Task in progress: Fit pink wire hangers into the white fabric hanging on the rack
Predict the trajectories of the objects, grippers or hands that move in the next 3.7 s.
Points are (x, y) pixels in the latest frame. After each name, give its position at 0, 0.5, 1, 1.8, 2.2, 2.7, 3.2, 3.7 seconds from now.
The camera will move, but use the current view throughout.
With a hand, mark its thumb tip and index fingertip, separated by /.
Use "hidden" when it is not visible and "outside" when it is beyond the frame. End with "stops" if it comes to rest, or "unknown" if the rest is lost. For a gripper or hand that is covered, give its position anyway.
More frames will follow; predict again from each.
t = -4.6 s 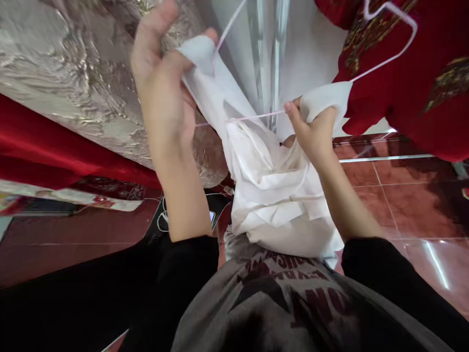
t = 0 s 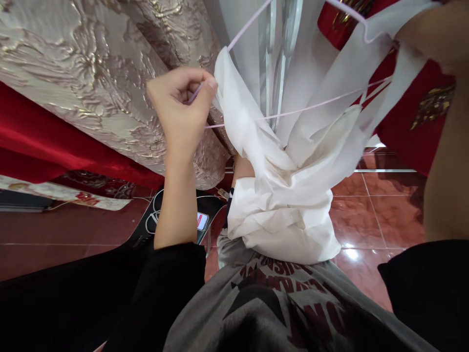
pink wire hanger: (297, 110) (294, 114) (292, 101) (293, 116) (292, 117) (286, 121) (279, 119) (278, 122)
white dress with sheer straps: (286, 181) (284, 182) (281, 183) (284, 188) stops
left hand: (212, 86)/(213, 86) (217, 85)/(212, 83) (229, 111)/(218, 80) (249, 135)/(246, 134) (227, 98)/(234, 93) (190, 117)/(193, 114) (238, 114)/(243, 121) (242, 116)/(247, 124)

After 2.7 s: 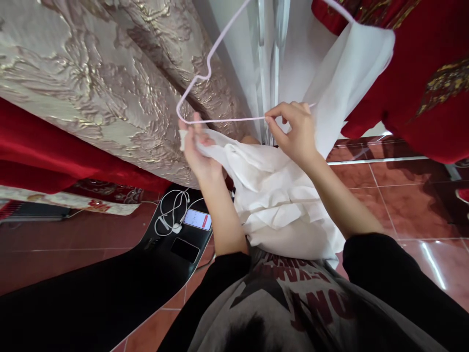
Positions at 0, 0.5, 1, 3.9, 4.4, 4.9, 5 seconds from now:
pink wire hanger: (282, 114) (274, 113) (272, 116) (286, 104) (286, 97) (287, 90) (282, 92)
left hand: (185, 118)/(189, 115) (232, 112)/(238, 118) (235, 113)/(241, 121) (201, 70)/(208, 99) unknown
right hand: (267, 119)/(266, 123) (325, 98)/(393, 54) (337, 109)/(333, 120) (415, 25)/(403, 23) (370, 22)/(372, 31) (346, 21)/(316, 58) (294, 84)/(282, 84)

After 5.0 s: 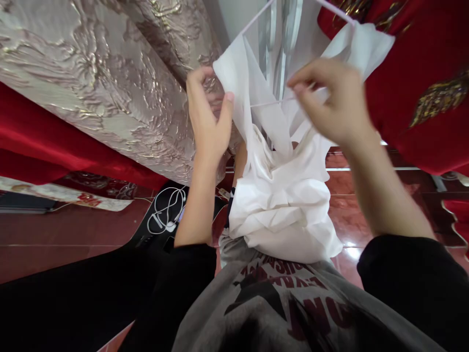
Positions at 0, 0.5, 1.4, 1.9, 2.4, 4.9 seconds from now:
pink wire hanger: (289, 98) (296, 114) (294, 115) (291, 116) (285, 118) hidden
white dress with sheer straps: (282, 181) (285, 189) (284, 191) (275, 189) (283, 190) (279, 192)
left hand: (236, 100)/(216, 76) (264, 136)/(255, 131) (258, 133)/(248, 127) (154, 80)/(181, 52) (230, 120)/(237, 111) (204, 153)/(202, 142)
right hand: (301, 91)/(289, 91) (281, 124)/(273, 122) (278, 124)/(271, 121) (288, 120)/(281, 123) (279, 130)/(269, 124) unknown

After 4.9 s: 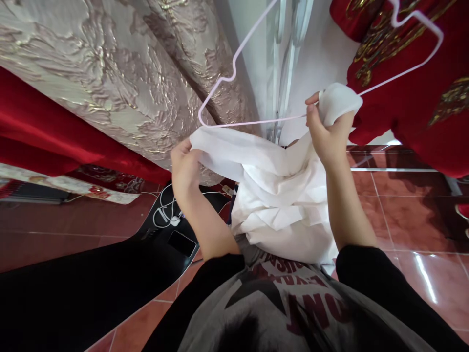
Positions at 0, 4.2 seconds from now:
white dress with sheer straps: (282, 191) (287, 180)
left hand: (208, 149)/(206, 137) (210, 86)/(206, 26)

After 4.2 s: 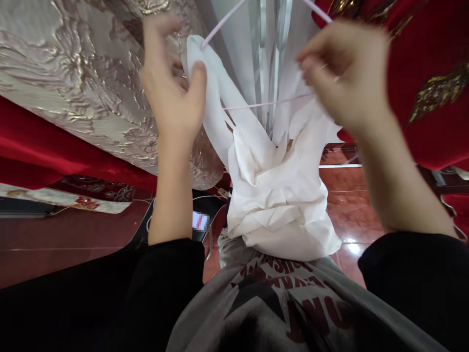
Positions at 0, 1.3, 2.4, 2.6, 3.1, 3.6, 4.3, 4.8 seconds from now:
pink wire hanger: (282, 101) (283, 118) (273, 116) (272, 118) (271, 118) (285, 117) (304, 110) (304, 111)
white dress with sheer straps: (278, 181) (276, 188) (281, 184) (281, 184) (280, 184) (281, 187) (284, 192) (277, 193)
left hand: (195, 91)/(186, 32) (236, 122)/(235, 116) (213, 113)/(229, 125) (217, 114)/(231, 127) (208, 112)/(226, 124) (216, 113)/(230, 124) (230, 112)/(244, 125) (191, 126)/(197, 115)

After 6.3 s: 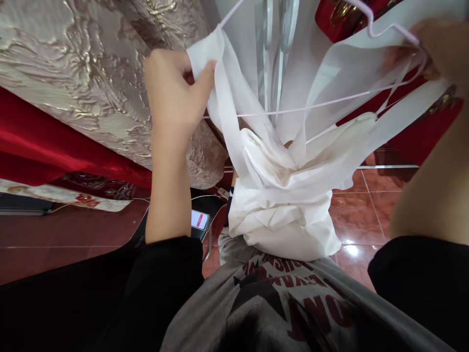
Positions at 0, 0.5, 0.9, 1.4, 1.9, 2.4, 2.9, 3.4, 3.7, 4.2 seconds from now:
pink wire hanger: (300, 109) (288, 104) (280, 102) (298, 105) (296, 111) (299, 112) (298, 114) (281, 115) (280, 116) (273, 118)

